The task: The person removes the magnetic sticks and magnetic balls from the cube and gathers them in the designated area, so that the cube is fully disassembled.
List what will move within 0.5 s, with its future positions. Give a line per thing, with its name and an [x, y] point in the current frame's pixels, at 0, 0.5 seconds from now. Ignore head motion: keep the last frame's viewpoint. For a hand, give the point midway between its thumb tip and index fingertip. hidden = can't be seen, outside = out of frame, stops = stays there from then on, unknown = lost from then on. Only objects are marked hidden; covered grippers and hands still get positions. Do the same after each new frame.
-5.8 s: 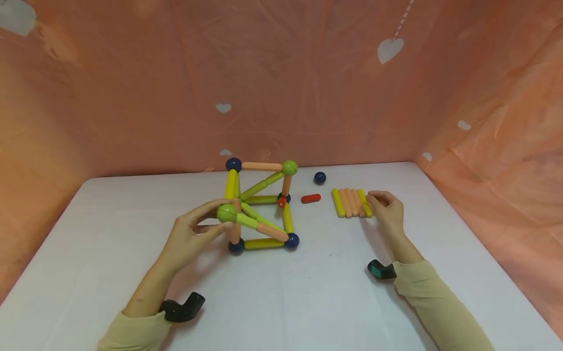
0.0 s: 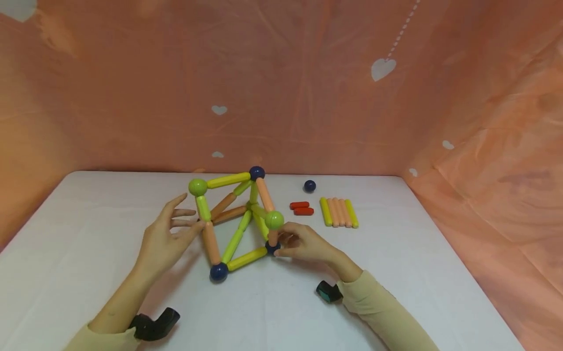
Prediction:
left hand: [191, 207] [211, 253]

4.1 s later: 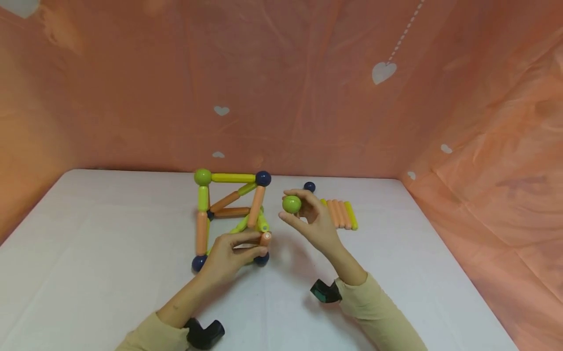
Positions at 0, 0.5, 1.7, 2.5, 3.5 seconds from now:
green magnetic ball: [291, 204] [291, 190] [282, 184] [280, 184] [276, 185]
left hand: [263, 243] [262, 245] [263, 246] [263, 252] [238, 258]
right hand: [279, 205] [288, 189] [280, 182] [279, 183] [272, 223]

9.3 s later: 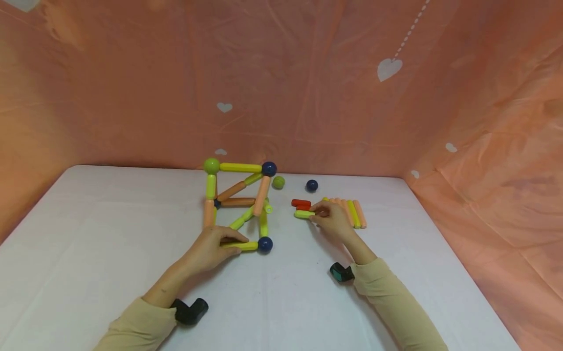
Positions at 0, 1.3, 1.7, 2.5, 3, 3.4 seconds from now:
long peach magnetic stick: [261, 196] [261, 196] [261, 195] [283, 191] [307, 199] [325, 204]
right hand: [308, 215] [275, 185] [266, 183] [276, 177] [304, 188] [324, 194]

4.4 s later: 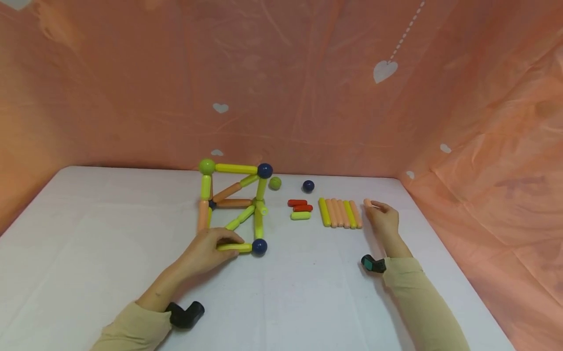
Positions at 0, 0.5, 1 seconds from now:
right hand: [367, 204] [361, 208] [322, 198]

